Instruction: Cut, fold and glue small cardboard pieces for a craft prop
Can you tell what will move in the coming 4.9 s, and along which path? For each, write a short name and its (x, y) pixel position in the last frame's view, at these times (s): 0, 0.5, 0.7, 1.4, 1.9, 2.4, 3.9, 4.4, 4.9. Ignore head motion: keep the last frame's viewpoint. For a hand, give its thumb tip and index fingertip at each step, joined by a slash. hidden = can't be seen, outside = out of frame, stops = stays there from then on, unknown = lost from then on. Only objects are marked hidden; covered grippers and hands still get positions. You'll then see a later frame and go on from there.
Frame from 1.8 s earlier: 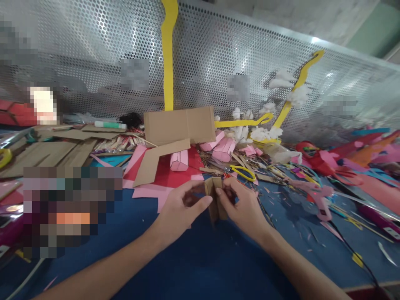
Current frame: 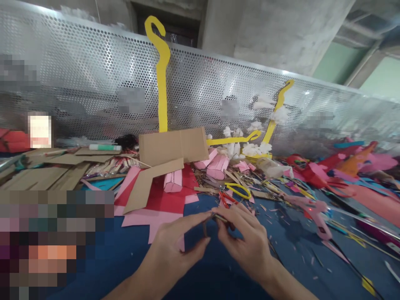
small folded brown cardboard piece: (214, 219) (214, 219) (213, 218) (212, 218) (211, 217) (202, 218) (198, 212) (198, 207) (200, 206)
left hand: (203, 237)/(212, 214) (203, 238)/(211, 215) (203, 236)/(211, 213) (204, 236)/(213, 212) (204, 233)/(212, 214) (197, 214)/(197, 202) (196, 214)/(199, 207) (197, 210)/(197, 199) (198, 215)/(202, 201)
right hand: (221, 218)/(213, 213) (222, 219)/(216, 213) (222, 218)/(216, 210) (223, 216)/(224, 227) (221, 213)/(222, 222) (208, 216)/(218, 229) (205, 220)/(216, 233) (204, 216)/(211, 222) (206, 218)/(212, 222)

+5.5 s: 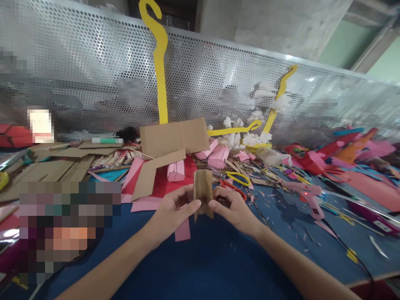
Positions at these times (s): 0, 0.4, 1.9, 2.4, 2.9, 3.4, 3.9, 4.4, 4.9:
small folded brown cardboard piece: (203, 193) (196, 202) (178, 208) (186, 209) (189, 200) (189, 201) (190, 197) stops
left hand: (202, 200)/(205, 191) (201, 198)/(201, 195) (183, 190)/(188, 195) (197, 193)/(191, 202) (201, 208)/(197, 201) (198, 208)/(198, 205) (204, 207)/(204, 206) (201, 202)/(201, 202) (200, 202)/(202, 200)
right hand: (208, 202)/(213, 206) (204, 204)/(211, 210) (224, 189)/(222, 190) (218, 195)/(216, 195) (201, 221)/(210, 223) (200, 220)/(211, 224) (207, 208)/(215, 218) (210, 203)/(219, 214) (207, 203)/(213, 212)

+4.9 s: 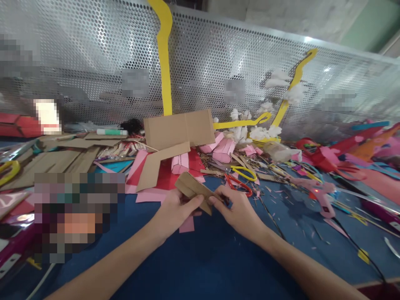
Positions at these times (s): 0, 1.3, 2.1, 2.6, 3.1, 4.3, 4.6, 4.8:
small folded brown cardboard piece: (197, 192) (208, 207) (211, 208) (212, 205) (209, 206) (209, 206) (211, 204) (214, 205)
left hand: (205, 195)/(206, 194) (199, 206)/(207, 204) (200, 209)/(208, 205) (199, 204)/(205, 201) (193, 206)/(205, 202) (196, 205)/(205, 201) (197, 200)/(207, 195) (198, 203)/(212, 200)
right hand: (211, 197)/(218, 206) (223, 205)/(212, 205) (219, 203)/(210, 201) (223, 201)/(220, 200) (225, 200)/(220, 201) (225, 200)/(228, 202) (225, 200)/(220, 195) (226, 199)/(221, 195)

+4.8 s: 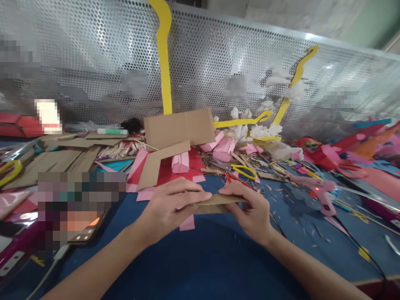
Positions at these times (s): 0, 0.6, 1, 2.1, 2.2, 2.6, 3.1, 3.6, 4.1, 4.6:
small folded brown cardboard piece: (214, 203) (213, 205) (215, 211) (211, 190) (211, 188) (207, 180) (207, 177) (205, 177) (195, 186) (189, 193)
left hand: (198, 201)/(213, 198) (193, 200)/(208, 198) (197, 210)/(216, 205) (190, 182)/(196, 179) (188, 179)/(193, 175) (186, 174)/(179, 171) (197, 185)/(198, 185) (195, 181)/(194, 178) (191, 178)/(190, 179) (190, 177)/(192, 179)
right hand: (226, 198)/(221, 193) (224, 199)/(218, 196) (218, 205)/(216, 202) (240, 194)/(234, 172) (238, 201)/(238, 174) (225, 196)/(223, 191) (224, 189)/(222, 189) (222, 191)/(228, 192) (211, 209)/(201, 198) (236, 177)/(236, 168)

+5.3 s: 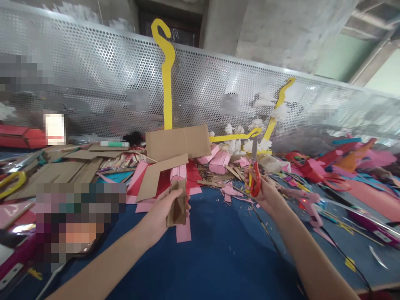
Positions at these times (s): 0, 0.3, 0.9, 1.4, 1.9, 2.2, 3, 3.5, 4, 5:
small folded brown cardboard piece: (177, 206) (181, 198) (175, 203) (175, 205) (179, 202) (180, 202) (181, 202) (181, 202) (182, 203) (177, 195)
scissors with red and yellow handles: (254, 168) (245, 175) (213, 207) (212, 212) (213, 212) (214, 212) (215, 208) (212, 210) (214, 210) (214, 202)
left hand: (185, 188)/(185, 192) (186, 186)/(186, 186) (184, 191)/(186, 199) (185, 190)/(186, 203) (186, 194)/(191, 202) (185, 196)/(192, 201) (184, 195)/(191, 198) (185, 200)/(194, 201) (186, 198)/(191, 203) (184, 189)/(185, 193)
right hand: (249, 171)/(247, 174) (234, 185)/(240, 181) (212, 221)/(214, 216) (211, 227)/(215, 221) (210, 230)/(222, 222) (211, 230)/(226, 221) (216, 228)/(216, 208) (210, 225)/(222, 218) (215, 221)/(224, 219) (211, 210)/(219, 205)

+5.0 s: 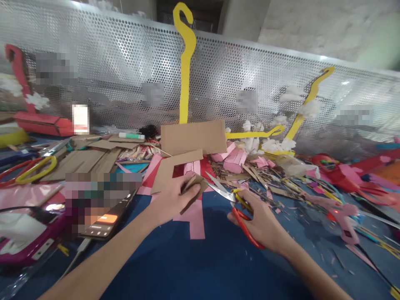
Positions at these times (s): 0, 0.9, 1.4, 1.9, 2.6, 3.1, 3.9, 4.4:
small folded brown cardboard piece: (193, 191) (197, 193) (197, 194) (198, 193) (197, 194) (196, 194) (195, 191) (195, 201)
left hand: (201, 185)/(201, 190) (200, 196)/(205, 190) (201, 194)/(207, 190) (204, 192)/(207, 190) (201, 196)/(208, 187) (199, 194)/(209, 187) (201, 192)/(208, 189) (195, 185)/(204, 190)
right hand: (228, 210)/(236, 206) (224, 219)/(236, 214) (226, 220)/(242, 217) (226, 217)/(241, 218) (226, 220)/(235, 209) (225, 221)/(239, 218) (224, 221)/(237, 215) (230, 211)/(244, 213)

